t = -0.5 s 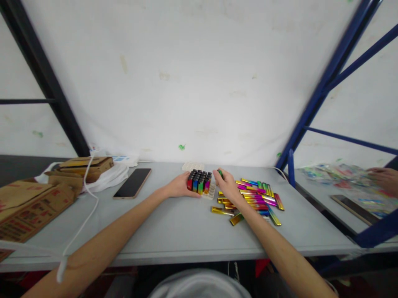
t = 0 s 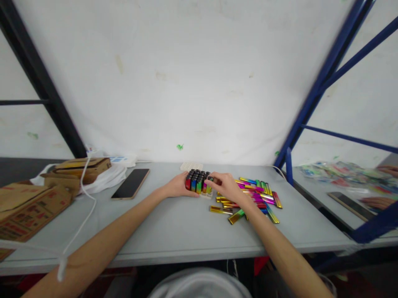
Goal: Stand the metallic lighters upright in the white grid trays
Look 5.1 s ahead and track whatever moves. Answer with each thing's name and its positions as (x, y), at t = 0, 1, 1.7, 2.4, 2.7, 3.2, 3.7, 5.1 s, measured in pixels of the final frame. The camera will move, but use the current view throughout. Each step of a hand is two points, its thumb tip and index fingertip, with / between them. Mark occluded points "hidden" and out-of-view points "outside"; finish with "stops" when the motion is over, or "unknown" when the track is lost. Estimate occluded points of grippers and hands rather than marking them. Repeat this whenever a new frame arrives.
magenta-gold metallic lighter: hidden hidden (237, 182) (230, 169) (227, 172) (222, 176) (221, 176) (213, 180)
right hand: (205, 182)/(208, 184) (211, 176)/(211, 172) (235, 185)/(234, 184) (225, 167)/(227, 170) (224, 164)/(222, 173) (219, 167)/(223, 180) (220, 166)/(218, 179) (226, 177)/(226, 179)

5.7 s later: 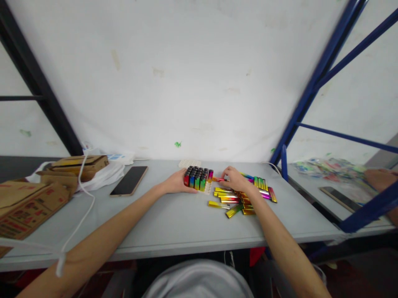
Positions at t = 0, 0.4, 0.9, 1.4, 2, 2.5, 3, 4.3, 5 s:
red-gold metallic lighter: (220, 180) (226, 164) (223, 169) (221, 173) (217, 171) (211, 178) stops
gold metallic lighter: (218, 204) (218, 204) (218, 204) (218, 204) (218, 204) (218, 204) (218, 204) (216, 202) (221, 163)
right hand: (220, 182)/(221, 180) (227, 159)/(227, 163) (221, 160)/(219, 167) (215, 170)/(221, 178) (214, 166)/(216, 174) (210, 176)/(209, 175) (210, 177)/(207, 169) (215, 206)/(214, 203) (222, 158)/(219, 160)

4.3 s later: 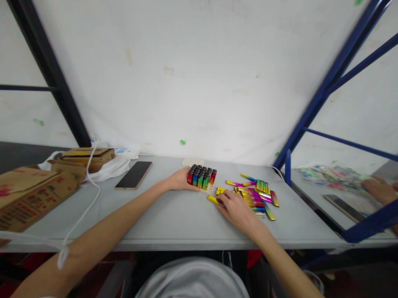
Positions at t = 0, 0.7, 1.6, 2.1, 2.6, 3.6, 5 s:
gold metallic lighter: (217, 202) (225, 164) (228, 168) (225, 172) (224, 173) (212, 181) (211, 181)
right hand: (217, 205)/(215, 203) (226, 159)/(223, 160) (227, 160)/(229, 174) (219, 168)/(224, 178) (219, 170)/(226, 179) (209, 176)/(211, 174) (224, 191)/(225, 191)

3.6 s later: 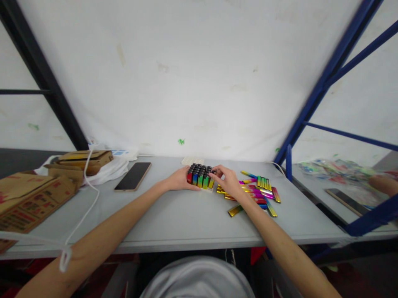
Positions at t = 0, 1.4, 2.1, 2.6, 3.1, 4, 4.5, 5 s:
gold metallic lighter: (225, 188) (225, 188) (226, 172) (226, 170) (226, 172) (216, 178) (213, 181) (212, 181)
right hand: (209, 175)/(211, 172) (225, 189)/(226, 189) (221, 170)/(222, 173) (223, 165)/(223, 174) (221, 169)/(228, 179) (215, 171)/(215, 175) (213, 176)/(214, 174) (212, 176)/(213, 174)

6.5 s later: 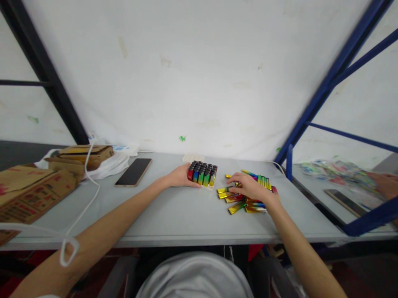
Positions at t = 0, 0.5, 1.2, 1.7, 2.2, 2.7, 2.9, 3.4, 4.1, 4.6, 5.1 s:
white grid tray: (201, 180) (202, 181) (201, 181) (202, 181) (202, 181) (202, 180) (202, 181) (201, 180) (200, 181) (199, 177) (204, 160)
white grid tray: (193, 157) (193, 157) (193, 157) (193, 157) (193, 157) (193, 157) (193, 157) (193, 157) (193, 160) (224, 149) (215, 171)
green-gold metallic lighter: (206, 179) (206, 179) (206, 179) (206, 179) (206, 179) (206, 179) (206, 179) (206, 179) (205, 181) (204, 176) (208, 157)
green-gold metallic lighter: (226, 190) (234, 171) (230, 171) (228, 171) (225, 175) (213, 181) (212, 181) (211, 181) (211, 182) (209, 176) (213, 157)
left hand: (200, 188)/(200, 169) (200, 188)/(200, 169) (200, 188)/(200, 169) (199, 187)/(200, 168) (199, 188)/(200, 169) (199, 187)/(200, 169) (199, 187)/(200, 168) (199, 187)/(201, 170) (198, 189)/(198, 171) (198, 183)/(195, 170) (204, 167)/(198, 160)
right hand: (229, 189)/(227, 186) (235, 170)/(234, 168) (222, 166)/(227, 177) (221, 167)/(225, 176) (222, 168)/(219, 172) (212, 181)/(214, 175) (212, 182)/(213, 175) (219, 168)/(218, 170) (203, 165)/(200, 163) (227, 153)/(234, 154) (221, 179)/(228, 173)

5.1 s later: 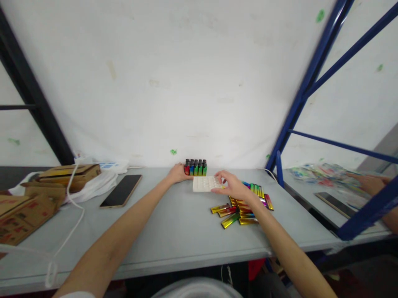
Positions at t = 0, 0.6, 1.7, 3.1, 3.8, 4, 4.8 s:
white grid tray: (208, 184) (199, 194) (206, 195) stops
magenta-gold metallic lighter: (242, 190) (242, 190) (215, 175) (204, 183) (200, 184) stops
blue-gold metallic lighter: (242, 183) (242, 183) (242, 183) (242, 183) (242, 183) (242, 183) (237, 173)
left hand: (197, 179)/(191, 173) (181, 189)/(179, 175) (200, 206)/(198, 189) (202, 205)/(199, 189) (202, 206)/(199, 195) (201, 205)/(198, 194) (200, 203)/(193, 196)
right hand: (213, 191)/(221, 185) (222, 184)/(222, 183) (215, 167)/(213, 174) (203, 177)/(207, 185) (200, 183)/(202, 188) (203, 182)/(203, 182) (232, 173)/(232, 172)

